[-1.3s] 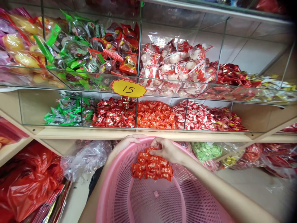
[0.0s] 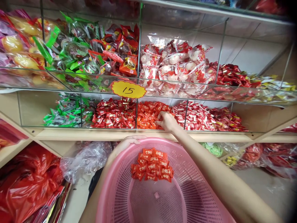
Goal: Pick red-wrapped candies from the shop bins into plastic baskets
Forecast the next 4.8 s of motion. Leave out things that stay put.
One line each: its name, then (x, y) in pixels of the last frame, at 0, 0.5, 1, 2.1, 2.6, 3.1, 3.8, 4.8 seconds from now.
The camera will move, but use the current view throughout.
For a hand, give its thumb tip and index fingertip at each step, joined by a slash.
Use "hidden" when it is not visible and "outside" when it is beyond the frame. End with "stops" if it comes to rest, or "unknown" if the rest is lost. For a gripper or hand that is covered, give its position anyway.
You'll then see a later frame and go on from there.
red-wrapped candy: hidden (167, 120) (162, 153) (158, 152) stops
red-wrapped candy: hidden hidden hidden hidden hidden (168, 149) (164, 169) (163, 168)
right hand: (157, 122)/(159, 120) (164, 119)/(163, 120) (166, 151)/(170, 153) (172, 122)/(171, 121) (175, 119)/(172, 114) (171, 149)/(172, 147) (164, 171)/(167, 168) (168, 120)/(167, 118)

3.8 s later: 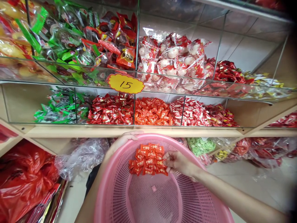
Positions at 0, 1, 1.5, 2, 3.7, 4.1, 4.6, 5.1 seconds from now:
pink plastic basket: (155, 183) (155, 182) (155, 181) (154, 181) (156, 183) (156, 183) (156, 183) (155, 175)
red-wrapped candy: hidden (165, 112) (148, 135) (142, 136) (167, 158) (164, 159) (160, 158) (162, 156)
left hand: (137, 139)/(143, 132) (137, 139)/(143, 131) (138, 133)/(143, 136) (140, 135)/(142, 137) (139, 134)/(141, 137) (139, 133)/(141, 135) (139, 133)/(142, 134) (137, 131)/(141, 134)
right hand: (161, 164)/(164, 162) (165, 115)/(164, 114) (148, 134)/(153, 135) (143, 132)/(149, 134) (166, 160)/(162, 157) (166, 163)/(162, 159) (160, 159)/(159, 159) (175, 136)/(172, 130)

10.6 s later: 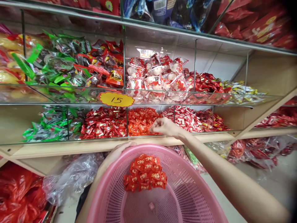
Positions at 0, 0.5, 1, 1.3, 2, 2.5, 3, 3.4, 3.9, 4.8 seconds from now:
red-wrapped candy: (151, 130) (157, 158) (162, 158) (163, 160) (158, 160) (152, 157) (153, 157) (153, 157) hidden hidden
red-wrapped candy: hidden hidden hidden hidden hidden hidden hidden (153, 125) (137, 146) (136, 150)
left hand: (132, 143)/(136, 144) (132, 143)/(137, 143) (132, 143)/(136, 143) (132, 143)/(136, 144) (131, 143)/(136, 144) (132, 143)/(137, 144) (131, 142)/(136, 144) (131, 142)/(135, 143) (132, 145)/(134, 149) (134, 149)/(133, 149)
right hand: (150, 131)/(153, 132) (159, 161)/(157, 156) (165, 163)/(164, 158) (165, 162)/(162, 157) (163, 161)/(160, 160) (155, 159)/(155, 159) (154, 130)/(155, 133) (153, 125)/(154, 128) (139, 142)/(143, 147) (135, 152)/(133, 147)

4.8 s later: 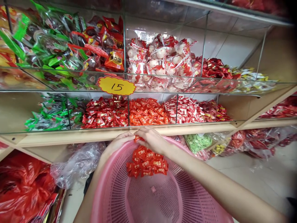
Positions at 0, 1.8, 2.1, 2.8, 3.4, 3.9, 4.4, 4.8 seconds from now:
pink plastic basket: (155, 184) (153, 181) (154, 182) (154, 183) (155, 184) (153, 178) stops
red-wrapped candy: (137, 139) (146, 147) (146, 147) (146, 147) hidden hidden hidden hidden
red-wrapped candy: hidden hidden hidden (145, 119) (157, 144) (152, 143) (154, 145) (154, 145)
left hand: (136, 138)/(134, 138) (134, 133)/(136, 137) (134, 133)/(136, 137) stops

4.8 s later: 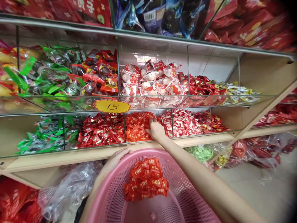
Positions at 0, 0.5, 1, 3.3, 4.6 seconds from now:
red-wrapped candy: hidden (150, 124) (158, 136) hidden hidden
red-wrapped candy: hidden hidden hidden (153, 137) (135, 157)
right hand: (147, 128)/(150, 122) (149, 127)/(149, 126) (155, 139)/(155, 137) (152, 141)/(153, 138) (137, 155)/(142, 157)

